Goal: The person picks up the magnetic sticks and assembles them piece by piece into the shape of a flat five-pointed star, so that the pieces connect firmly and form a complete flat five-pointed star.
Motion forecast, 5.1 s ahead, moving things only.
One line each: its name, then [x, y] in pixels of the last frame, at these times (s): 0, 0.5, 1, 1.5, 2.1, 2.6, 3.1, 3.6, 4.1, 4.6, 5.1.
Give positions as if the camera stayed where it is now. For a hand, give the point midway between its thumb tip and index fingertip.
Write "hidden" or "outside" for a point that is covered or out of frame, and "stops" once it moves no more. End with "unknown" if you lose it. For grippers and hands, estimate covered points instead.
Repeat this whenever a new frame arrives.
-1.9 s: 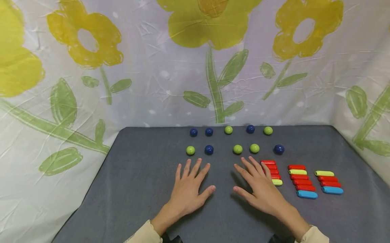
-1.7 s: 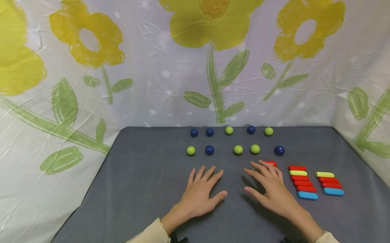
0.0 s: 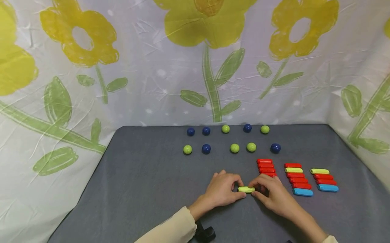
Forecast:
yellow magnetic stick: [246, 190] [231, 190] [216, 188] [204, 183] [201, 182] [201, 181] [200, 180] [199, 178] stops
dark blue magnetic ball: [206, 148] [206, 148] [206, 148] [206, 148] [206, 148] [206, 148] [207, 159] [211, 172] [210, 176] [210, 177] [207, 180]
left hand: [239, 190] [224, 192] [210, 189] [200, 184] [198, 183] [198, 182] [197, 182] [196, 179] [196, 177] stops
right hand: [244, 190] [229, 190] [215, 187] [203, 184] [205, 170] [201, 149] [202, 159] [206, 173] [205, 177] stops

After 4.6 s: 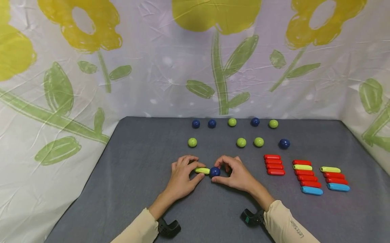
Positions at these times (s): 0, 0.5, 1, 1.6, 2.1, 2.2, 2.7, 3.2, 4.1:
red magnetic stick: [272, 157] [272, 157] [272, 157] [272, 157] [268, 155] [267, 155] [259, 155] [243, 159] [225, 172]
red magnetic stick: [274, 161] [274, 161] [274, 161] [274, 161] [274, 161] [274, 161] [262, 162] stops
right hand: [209, 173] [209, 174] [233, 171] [268, 152] [264, 153] [262, 153] [254, 153] [238, 157] [220, 171]

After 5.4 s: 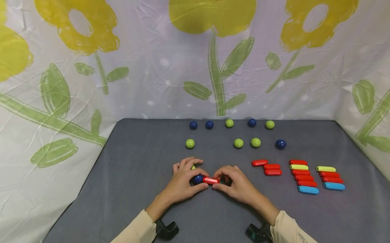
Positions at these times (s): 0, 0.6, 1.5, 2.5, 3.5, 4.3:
red magnetic stick: [211, 180] [210, 179] [210, 179] [208, 175] [208, 174] [214, 168]
green magnetic ball: [238, 143] [238, 143] [238, 142] [222, 167] [221, 172] [225, 163]
left hand: [204, 180] [204, 180] [203, 179] [201, 176] [201, 175] [201, 172]
right hand: [208, 182] [210, 174] [231, 142] [216, 168] [214, 172] [220, 163]

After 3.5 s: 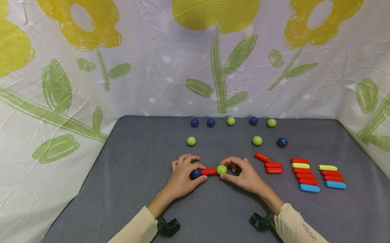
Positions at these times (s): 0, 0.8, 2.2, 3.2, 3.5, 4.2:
yellow magnetic stick: hidden [197, 168] [213, 189] [225, 192] [230, 197] [246, 215]
dark blue magnetic ball: [196, 173] [203, 170] [225, 184] [235, 185] [240, 189] [252, 201]
red magnetic stick: [209, 171] [215, 166] [224, 168] [230, 168] [234, 171] [239, 184]
green magnetic ball: [222, 169] [227, 161] [224, 159] [227, 160] [230, 162] [232, 176]
left hand: [202, 173] [202, 170] [216, 186] [217, 185] [216, 183] [224, 158]
right hand: [216, 170] [221, 161] [217, 160] [221, 160] [224, 164] [229, 178]

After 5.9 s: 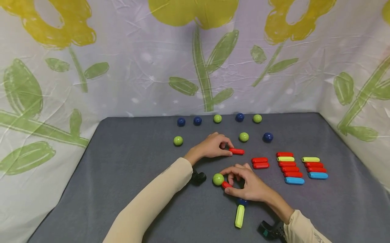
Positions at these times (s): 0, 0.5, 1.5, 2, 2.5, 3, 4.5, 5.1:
yellow magnetic stick: [239, 216] [239, 215] [225, 200] [224, 200] [221, 200] [213, 197] [206, 198] [208, 201]
dark blue magnetic ball: [243, 201] [242, 201] [233, 189] [232, 189] [230, 189] [225, 189] [221, 194] [221, 196]
red magnetic stick: [228, 186] [228, 185] [225, 172] [223, 172] [223, 174] [222, 178] [222, 181] [221, 182]
green magnetic ball: [218, 180] [218, 178] [218, 164] [218, 164] [216, 164] [218, 162] [222, 166] [220, 167]
red magnetic stick: [236, 151] [216, 160] [204, 165] [205, 165] [203, 162] [206, 159] [212, 160] [209, 162]
green magnetic ball: [178, 140] [178, 140] [178, 140] [178, 140] [178, 140] [178, 140] [195, 154] [198, 156]
left hand: [227, 152] [207, 162] [196, 167] [197, 166] [196, 162] [196, 156] [190, 154] [193, 157]
right hand: [218, 181] [217, 180] [214, 166] [213, 166] [210, 164] [207, 159] [207, 162] [205, 163]

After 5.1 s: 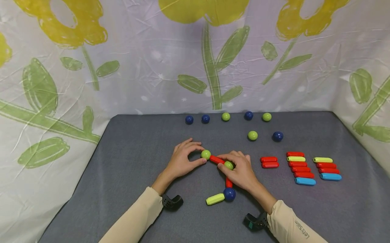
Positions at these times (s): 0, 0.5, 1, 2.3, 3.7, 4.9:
yellow magnetic stick: [215, 199] [215, 199] [215, 199] [215, 200] [268, 239] [256, 234]
dark blue magnetic ball: [229, 194] [229, 195] [229, 195] [229, 196] [274, 230] [267, 221]
red magnetic stick: [229, 181] [229, 181] [229, 181] [229, 182] [266, 215] [260, 207]
green magnetic ball: [228, 165] [228, 166] [228, 166] [228, 167] [254, 195] [251, 188]
red magnetic stick: [217, 160] [217, 160] [217, 160] [217, 161] [239, 195] [237, 186]
green magnetic ball: [206, 155] [206, 155] [206, 155] [206, 156] [223, 195] [222, 183]
red magnetic stick: [269, 159] [269, 159] [269, 159] [269, 159] [269, 159] [234, 157]
left hand: [201, 155] [201, 155] [201, 155] [201, 154] [255, 154] [225, 156]
right hand: [213, 161] [213, 161] [213, 161] [213, 162] [235, 194] [232, 184]

